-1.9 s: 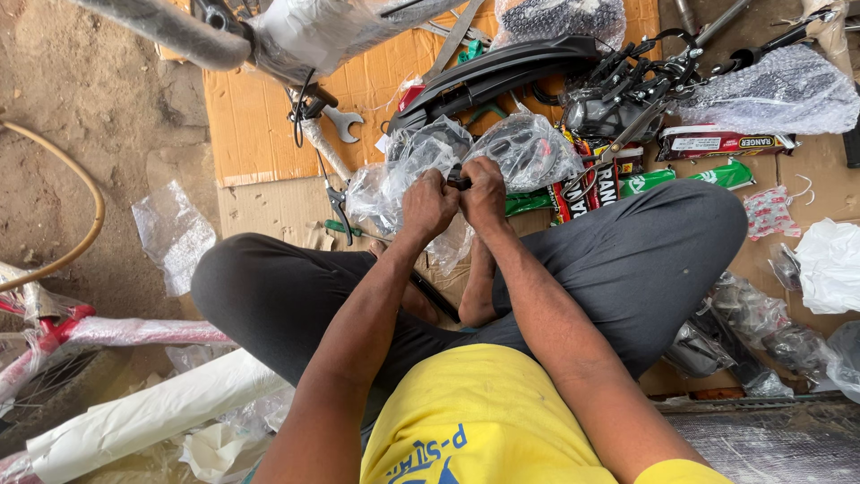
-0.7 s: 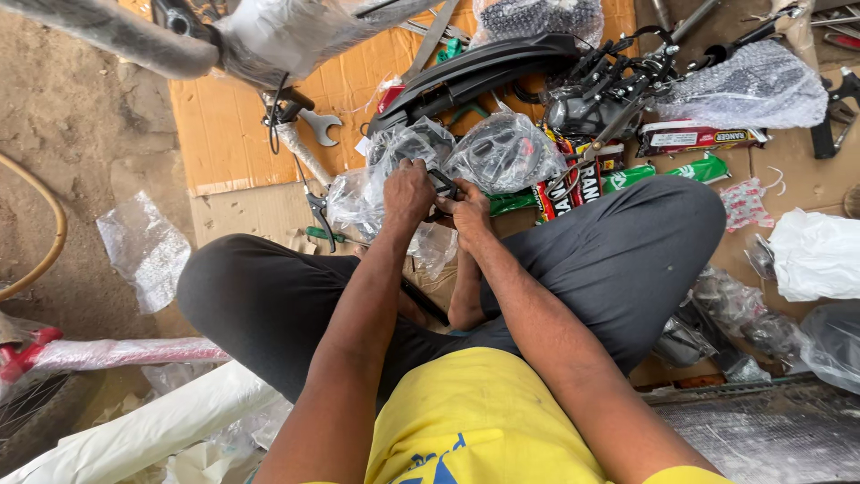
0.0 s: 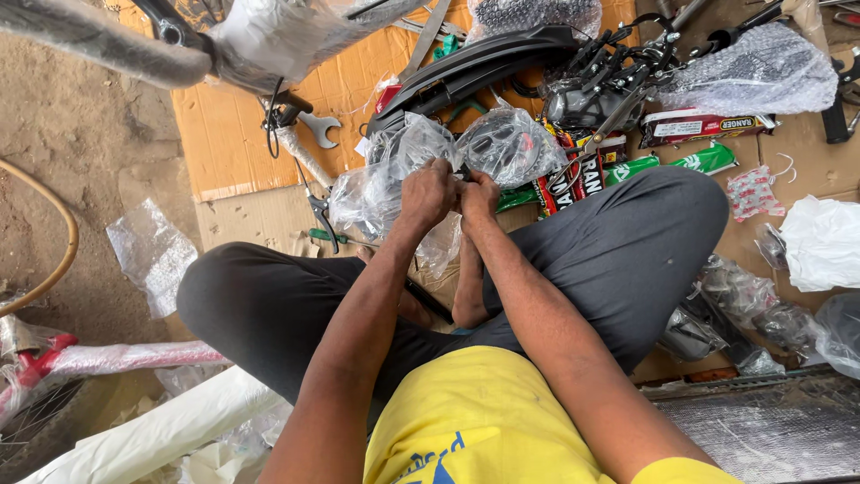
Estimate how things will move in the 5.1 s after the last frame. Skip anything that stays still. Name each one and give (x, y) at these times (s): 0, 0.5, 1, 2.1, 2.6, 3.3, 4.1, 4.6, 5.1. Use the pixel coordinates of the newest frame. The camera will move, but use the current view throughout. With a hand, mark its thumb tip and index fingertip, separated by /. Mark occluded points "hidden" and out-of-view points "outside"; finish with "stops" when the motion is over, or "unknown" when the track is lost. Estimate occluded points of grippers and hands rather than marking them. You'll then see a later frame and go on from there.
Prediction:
small black bicycle part: (462, 175) (463, 176) (461, 173) (437, 187) hidden hidden hidden hidden hidden
clear plastic bag of dark parts: (374, 196) (374, 196) (375, 198) (423, 183) (415, 173) (413, 142) (260, 140) (304, 144) (307, 137)
clear plastic wrapper strip: (438, 246) (438, 246) (438, 246) (438, 246) (438, 246) (438, 246) (405, 227) (433, 132) (359, 103)
left hand: (451, 176)/(445, 176) (444, 181)/(434, 171) (445, 181)/(436, 183) (411, 165)/(400, 166) (374, 147)/(387, 151) (412, 142)/(392, 119) (253, 154)/(242, 132) (318, 156)/(313, 137) (328, 148)/(323, 144)
right hand: (455, 175)/(462, 164) (462, 171)/(462, 164) (456, 168)/(458, 158) (445, 180)/(442, 173) (437, 164)/(428, 158) (458, 129)/(444, 101) (441, 247)/(449, 228) (488, 134)/(487, 104) (354, 145)/(336, 94)

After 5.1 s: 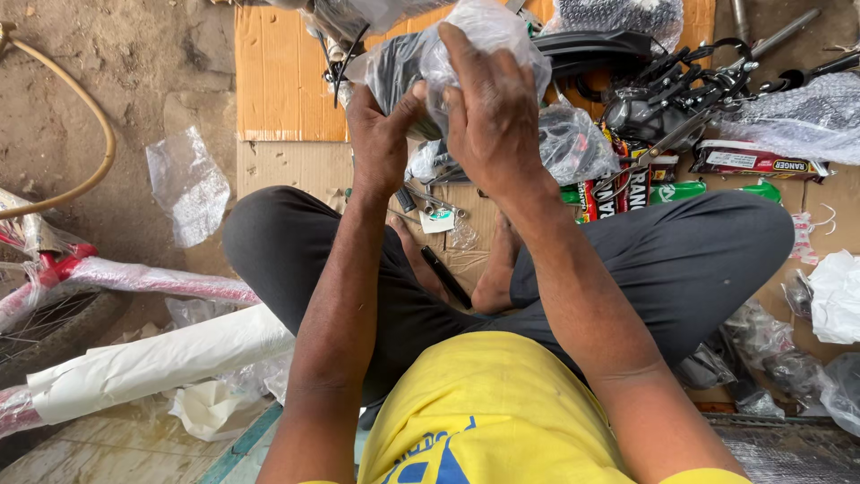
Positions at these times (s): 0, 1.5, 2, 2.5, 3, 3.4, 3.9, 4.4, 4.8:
clear plastic bag of dark parts: (410, 78) (375, 91) (385, 69) (402, 57) (428, 80) (452, 96) (439, 80) (496, 175) (473, 199)
clear plastic wrapper strip: (484, 47) (426, 69) (433, 49) (449, 52) (479, 81) (495, 98) (489, 107) (569, 73) (587, 68)
green-handled screwdriver: hidden hidden (479, 141) (508, 196) (495, 171) (498, 154) (472, 205) (460, 229) (460, 229)
left hand: (417, 97)/(409, 94) (383, 101)/(372, 96) (387, 86)/(374, 76) (406, 88)/(385, 79) (439, 103)/(420, 70) (460, 129)/(447, 77) (434, 109)/(420, 68) (475, 192)/(500, 157) (463, 130)/(479, 133)
right hand: (447, 97)/(447, 41) (403, 220)/(413, 222) (480, 183)/(482, 167) (495, 222)/(503, 174) (492, 200)/(498, 166) (491, 163)/(487, 146) (472, 213)/(477, 203) (564, 85)/(537, 105) (601, 69)/(569, 75)

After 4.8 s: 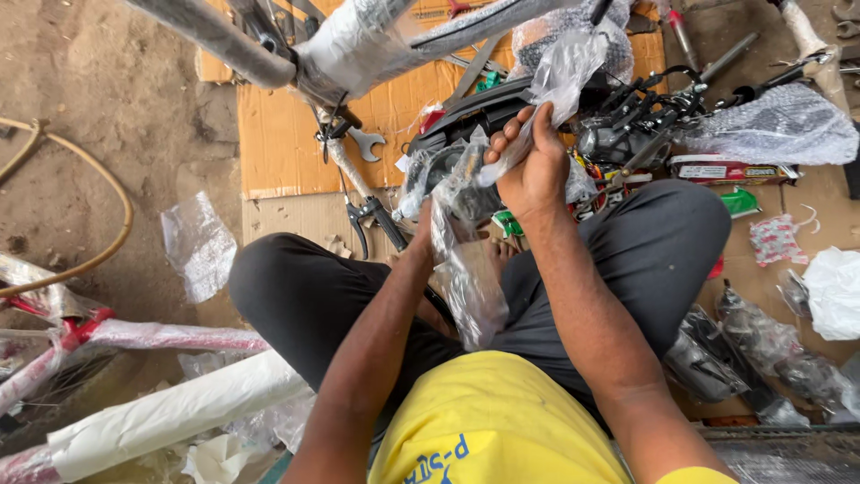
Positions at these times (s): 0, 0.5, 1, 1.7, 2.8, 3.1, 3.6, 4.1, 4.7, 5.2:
clear plastic bag of dark parts: (464, 235) (477, 172) (463, 180) (447, 288) (582, 88) (522, 72) (475, 212) (459, 320) (508, 277) (568, 24)
clear plastic wrapper strip: (544, 108) (533, 182) (597, 154) (547, 213) (658, 154) (591, 144) (622, 207) (570, 242) (614, 210) (647, 131)
left hand: (446, 173)/(463, 174) (433, 170)/(442, 167) (407, 159)/(414, 167) (400, 152)/(405, 153) (415, 121)/(404, 111) (409, 111)/(397, 108) (394, 116)/(380, 113) (388, 119)/(372, 114) (399, 125)/(386, 122) (421, 119)/(409, 120)
right hand: (559, 107)/(532, 115) (651, 81)/(623, 85) (661, 92)/(635, 101) (656, 104)/(639, 125) (638, 157)/(626, 154) (628, 161)/(632, 150) (623, 175)/(624, 163) (626, 176)/(623, 169) (683, 165)/(670, 148) (712, 164)/(708, 156)

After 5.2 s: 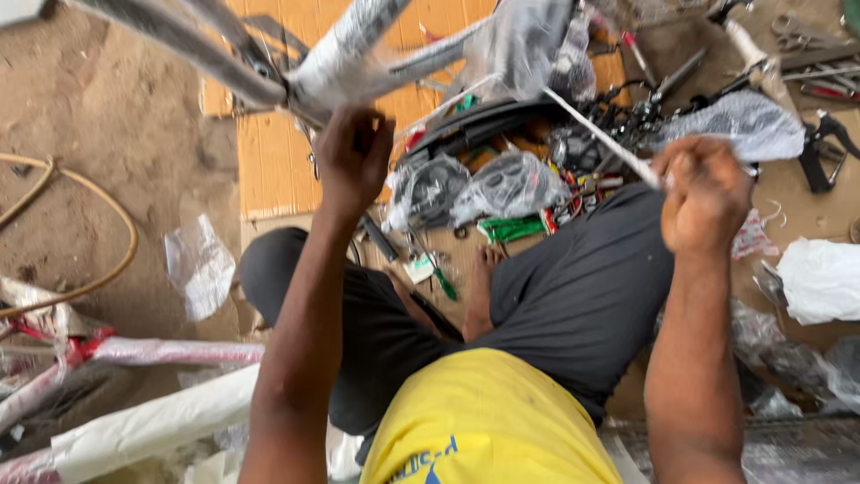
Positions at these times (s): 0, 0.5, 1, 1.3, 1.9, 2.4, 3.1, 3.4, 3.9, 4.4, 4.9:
clear plastic bag of dark parts: (521, 47) hidden (486, 50) (463, 59) (449, 8) (438, 49) (426, 32) (419, 23) (418, 36) (422, 18) outside
clear plastic wrapper strip: (601, 137) (489, 267) (496, 204) (500, 176) (505, 132) (475, 110) (434, 79) (456, 62) (461, 75) (440, 72) (447, 73)
left hand: (395, 137)/(384, 138) (474, 135)/(459, 123) (442, 39)/(438, 40) (446, 40)/(440, 45) (450, 99)/(437, 87) (445, 100)/(451, 107) (437, 82)/(427, 85) (442, 67)/(446, 83) (420, 86)/(417, 92) (444, 99)/(456, 92) (437, 74)/(435, 67)
right hand: (666, 166)/(662, 159) (466, 210)/(454, 216) (450, 100)/(451, 110) (450, 109)/(447, 107) (525, 112)/(527, 113) (448, 84)/(437, 82) (434, 82)/(436, 90) (450, 77)/(451, 42) (488, 61)/(495, 64) (435, 108)/(450, 109) (450, 51)/(455, 60)

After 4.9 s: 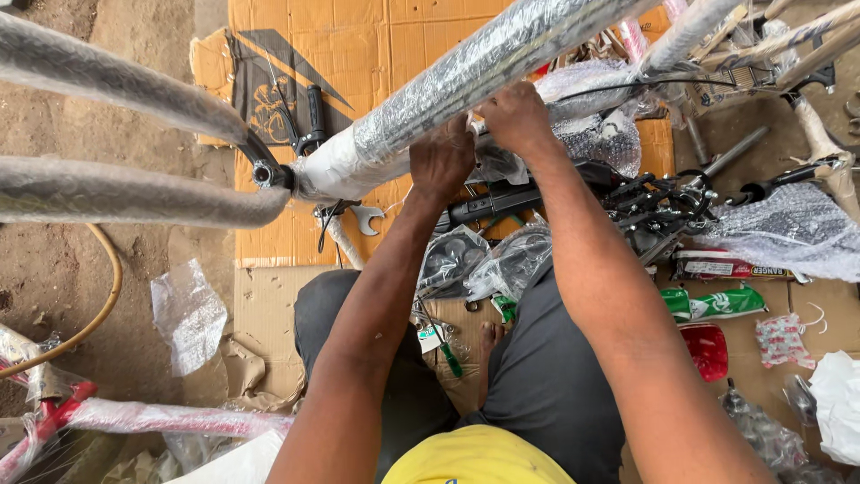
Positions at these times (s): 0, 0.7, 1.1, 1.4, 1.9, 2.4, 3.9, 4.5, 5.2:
clear plastic wrapper strip: (474, 126) (483, 135) (480, 121) (488, 130) (478, 116) (444, 139) stops
green-handled screwdriver: (443, 344) (443, 344) (443, 344) (443, 344) (443, 344) (443, 344) (436, 331) (486, 346) (458, 351)
black plastic mudguard: (494, 203) (494, 203) (494, 203) (494, 203) (494, 203) (478, 202) (290, 268) (300, 262) (331, 265)
left hand: (465, 131)/(463, 122) (479, 130)/(487, 130) (481, 129)/(477, 136) (481, 137)/(474, 137) (468, 105)/(452, 95) (441, 227)/(426, 198) (348, 267)/(334, 261) (371, 261)/(352, 251) (376, 278)/(370, 262)
right hand: (480, 104)/(484, 111) (496, 141)/(497, 126) (485, 137)/(495, 139) (489, 134)/(501, 141) (502, 148)/(509, 148) (516, 201)/(510, 188) (441, 347)/(439, 343) (511, 360)/(510, 322) (486, 362)/(480, 333)

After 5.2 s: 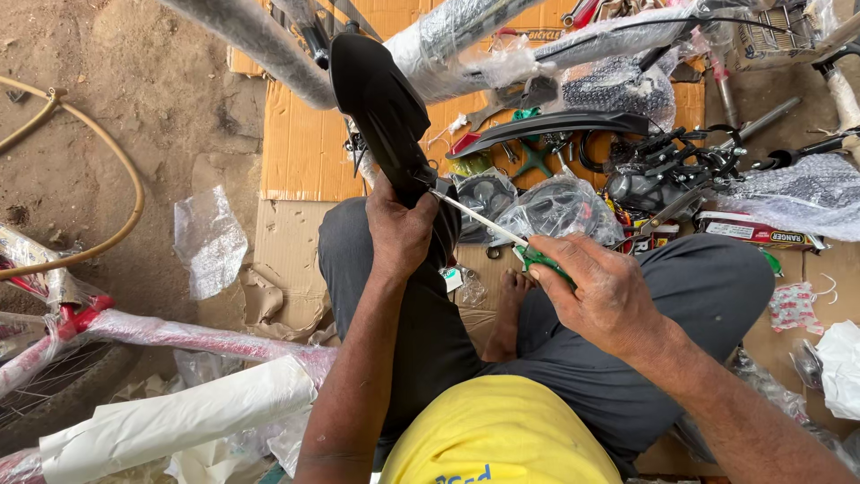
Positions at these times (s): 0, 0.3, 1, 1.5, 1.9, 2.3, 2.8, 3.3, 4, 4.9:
green-handled screwdriver: (521, 243) (522, 251) (527, 239) (537, 248) (530, 236) (547, 227) (537, 229) (536, 248) (554, 245) (570, 252)
black plastic mudguard: (403, 159) (404, 162) (417, 155) (419, 158) (417, 150) (420, 151) (416, 148) (429, 148) (439, 153) (460, 152)
left hand: (428, 199)/(424, 182) (429, 201)/(421, 183) (435, 192)/(429, 177) (439, 194)/(433, 177) (443, 185)/(435, 176) (441, 188)/(435, 174) (443, 193)/(438, 176) (440, 190)/(436, 167) (476, 177)/(462, 175) (478, 188)/(468, 173)
right hand: (536, 274)/(534, 244) (533, 275)/(528, 245) (550, 268)/(542, 244) (557, 268)/(546, 241) (545, 270)/(535, 241) (570, 252)/(543, 230) (560, 259)/(541, 229) (556, 254)/(536, 239) (564, 271)/(570, 243) (576, 269)/(576, 238)

